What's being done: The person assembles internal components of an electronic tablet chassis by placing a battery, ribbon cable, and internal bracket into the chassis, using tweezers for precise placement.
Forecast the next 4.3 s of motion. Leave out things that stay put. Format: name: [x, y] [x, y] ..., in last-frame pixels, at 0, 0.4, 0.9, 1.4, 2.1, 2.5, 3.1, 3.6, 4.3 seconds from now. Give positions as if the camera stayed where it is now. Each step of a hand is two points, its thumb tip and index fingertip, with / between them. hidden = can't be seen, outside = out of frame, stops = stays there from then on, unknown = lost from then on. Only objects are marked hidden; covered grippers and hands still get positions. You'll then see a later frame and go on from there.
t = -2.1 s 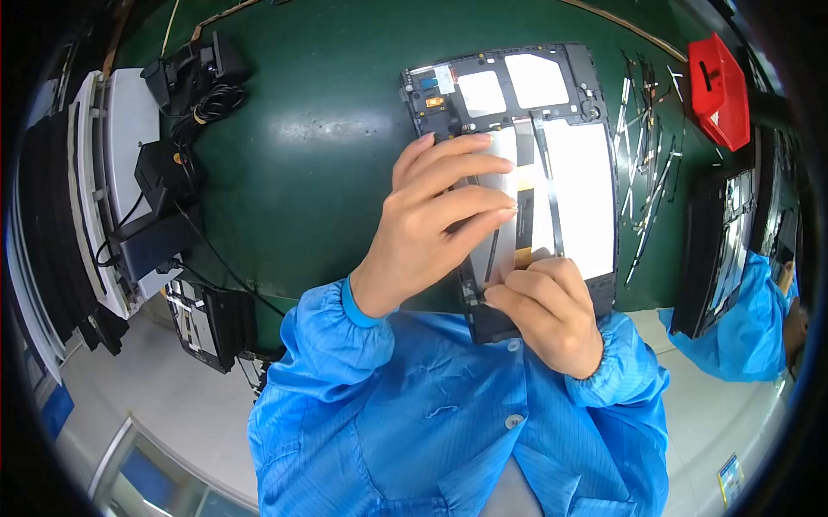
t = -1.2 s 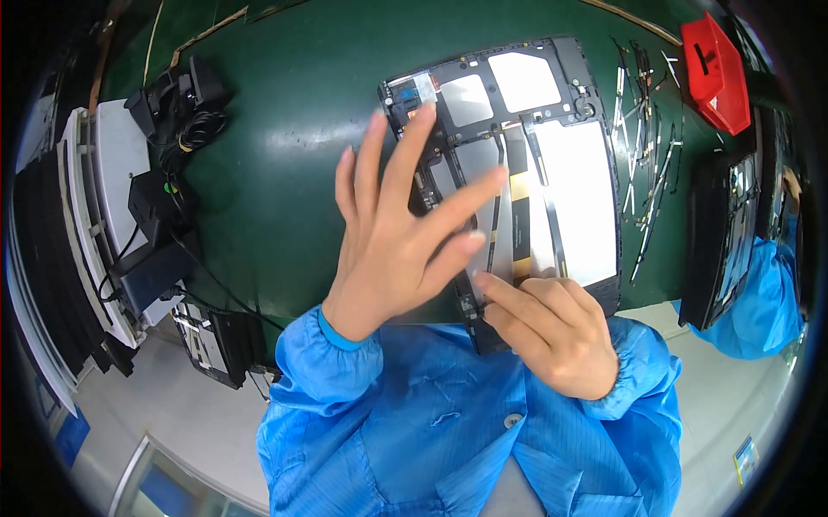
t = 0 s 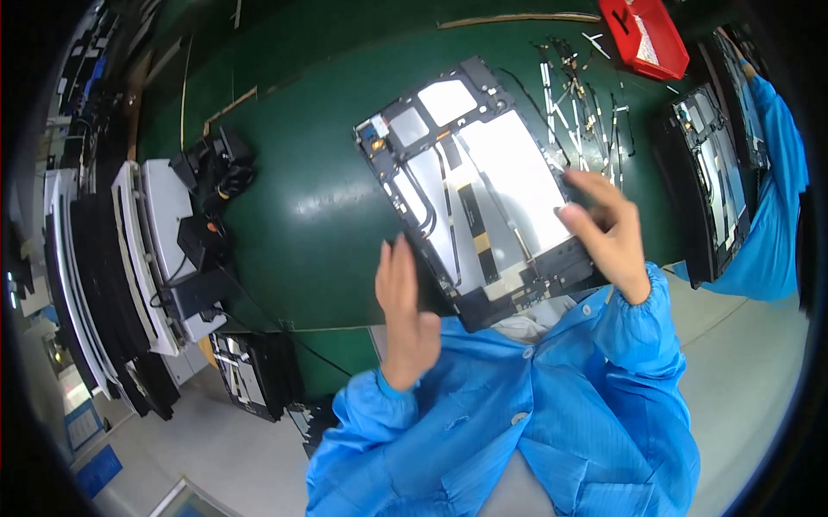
tablet chassis: [476, 196] [479, 161] outside outside hidden hidden hidden hidden hidden
thin black ribbon cable: [449, 217] [442, 170] hidden hidden hidden hidden hidden hidden hidden
thin black ribbon cable: hidden hidden hidden hidden [589, 120] [596, 175] [589, 223] [550, 210] [504, 213]
left hand: [444, 310]/[402, 244] [438, 303]/[391, 218] [413, 230]/[383, 198] [403, 228]/[397, 205] [400, 231]/[392, 206] [556, 262]/[559, 244] [485, 329]/[487, 296] [434, 330]/[452, 288] [443, 309]/[446, 292]
right hand: [561, 218]/[566, 178] [592, 184]/[580, 129] outside outside [586, 165]/[596, 160] [599, 216]/[600, 224] [535, 288]/[535, 279] [496, 263]/[499, 252] [490, 283]/[489, 273]

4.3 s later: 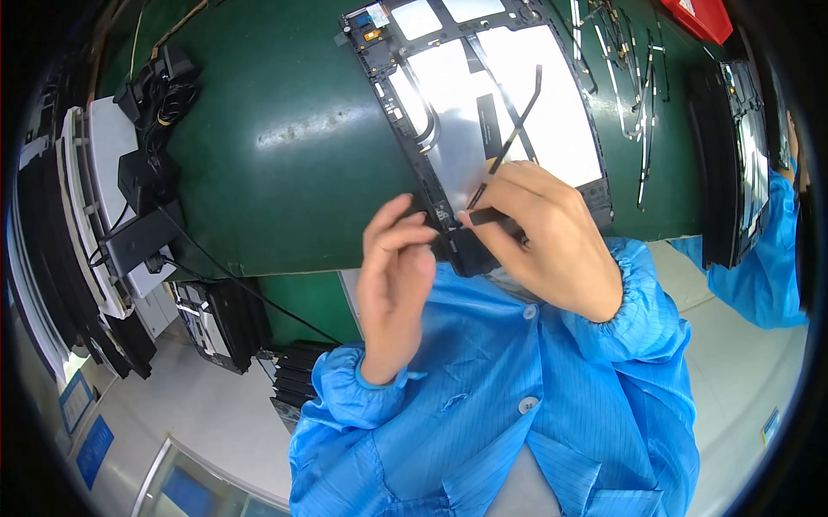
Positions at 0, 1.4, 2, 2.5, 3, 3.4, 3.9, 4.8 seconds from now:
thin black ribbon cable: [514, 136] [447, 133] [439, 139] [447, 254] [446, 276] [459, 245] [451, 218] [437, 172]
left hand: [423, 255]/[428, 233] [428, 222]/[424, 198] [440, 220]/[428, 196] [426, 252]/[423, 229] [444, 257]/[444, 231] [457, 233]/[465, 212] [433, 208]/[426, 196] [459, 177]/[455, 165]
right hand: [487, 226]/[487, 212] [480, 221]/[476, 208] [479, 220]/[476, 204] [465, 226]/[478, 208] [482, 239]/[456, 214] [633, 125]/[616, 83] [685, 82]/[656, 57] [506, 233]/[489, 207]

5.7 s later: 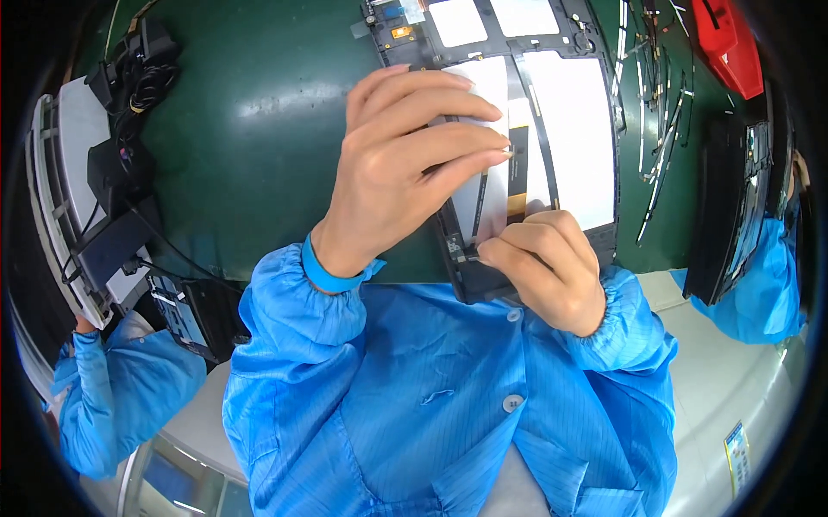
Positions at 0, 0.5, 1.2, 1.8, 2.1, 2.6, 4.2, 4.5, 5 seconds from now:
thin black ribbon cable: [485, 178] [483, 177] [479, 156] [479, 156] [481, 158] [482, 153] [494, 161] [483, 160] [477, 154]
left hand: [480, 154]/[492, 143] [482, 154]/[487, 145] [482, 153]/[481, 121] [494, 180]/[474, 98] [464, 142]/[477, 86] [445, 246]/[424, 184] [464, 254]/[477, 214] [463, 252]/[474, 213] [467, 248]/[469, 197]
right hand: [507, 269]/[494, 243] [506, 269]/[495, 242] [502, 267]/[489, 242] [507, 283]/[505, 248] [472, 310]/[481, 225] [468, 324]/[479, 241] [504, 139]/[511, 121] [488, 128]/[502, 113] [484, 124]/[501, 110]

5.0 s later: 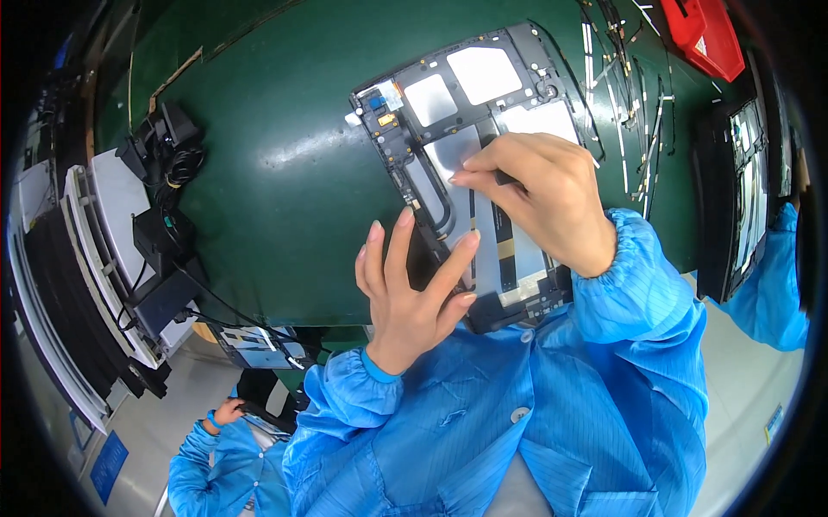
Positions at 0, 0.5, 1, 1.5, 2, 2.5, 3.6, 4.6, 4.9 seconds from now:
tablet chassis: [472, 174] [472, 174] [472, 174] [489, 187] [482, 0] hidden hidden hidden hidden
stack of tablet chassis: [734, 200] [734, 200] [734, 200] [734, 200] [734, 200] [734, 200] [686, 157] [688, 191] [681, 209]
thin black ribbon cable: [472, 207] [471, 206] [472, 211] [466, 200] [427, 23] hidden hidden hidden hidden
right hand: [471, 182]/[483, 168] [472, 182]/[490, 174] [473, 180]/[489, 162] [579, 228]/[592, 196] [624, 48]/outside unknown

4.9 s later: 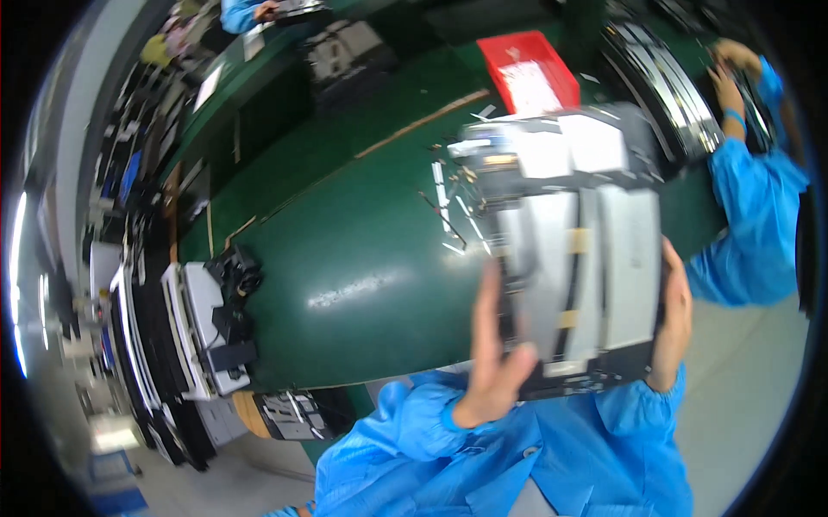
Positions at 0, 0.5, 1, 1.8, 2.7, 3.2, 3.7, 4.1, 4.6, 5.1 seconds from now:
stack of tablet chassis: [572, 252] [384, 300] [392, 288] [383, 290] stops
thin black ribbon cable: hidden hidden [527, 235] [451, 307] [406, 326] [408, 303] [399, 288] [404, 297] [378, 297] [369, 299]
left hand: [540, 348]/[505, 275] [339, 365]/[332, 330] [363, 346]/[339, 323] [435, 387]/[419, 378] [390, 394]/[384, 378] [351, 392]/[382, 379] [380, 362]/[376, 353] stops
right hand: [679, 270]/[652, 236] [427, 261]/[415, 250] [533, 255]/[551, 255] [416, 361]/[422, 359] [389, 365]/[390, 356] [389, 344]/[396, 337] [392, 344]/[395, 338] [393, 353]/[394, 344] stops

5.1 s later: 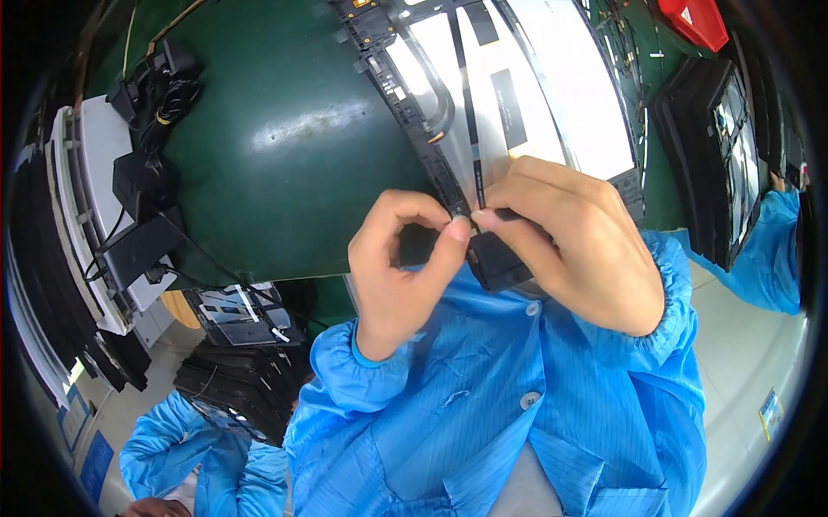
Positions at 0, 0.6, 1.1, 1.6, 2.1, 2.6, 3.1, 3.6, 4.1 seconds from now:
thin black ribbon cable: [470, 114] [463, 283] [461, 296] [459, 313] [440, 183] [447, 179] [485, 150] [483, 152] [483, 122]
left hand: [458, 228]/[440, 214] [464, 291]/[465, 269] [474, 246]/[488, 225] [478, 237]/[476, 235] [462, 177]/[456, 163] [469, 173]/[466, 163] [472, 131]/[480, 119] [472, 130]/[475, 123] [482, 261]/[474, 159]
right hand: [503, 224]/[504, 208] [482, 248]/[488, 233] [571, 237]/[557, 226] [748, 74]/[726, 29] [530, 250]/[517, 218] [530, 251]/[509, 215] [527, 253]/[509, 219] [526, 250]/[507, 219] [515, 255]/[511, 232]

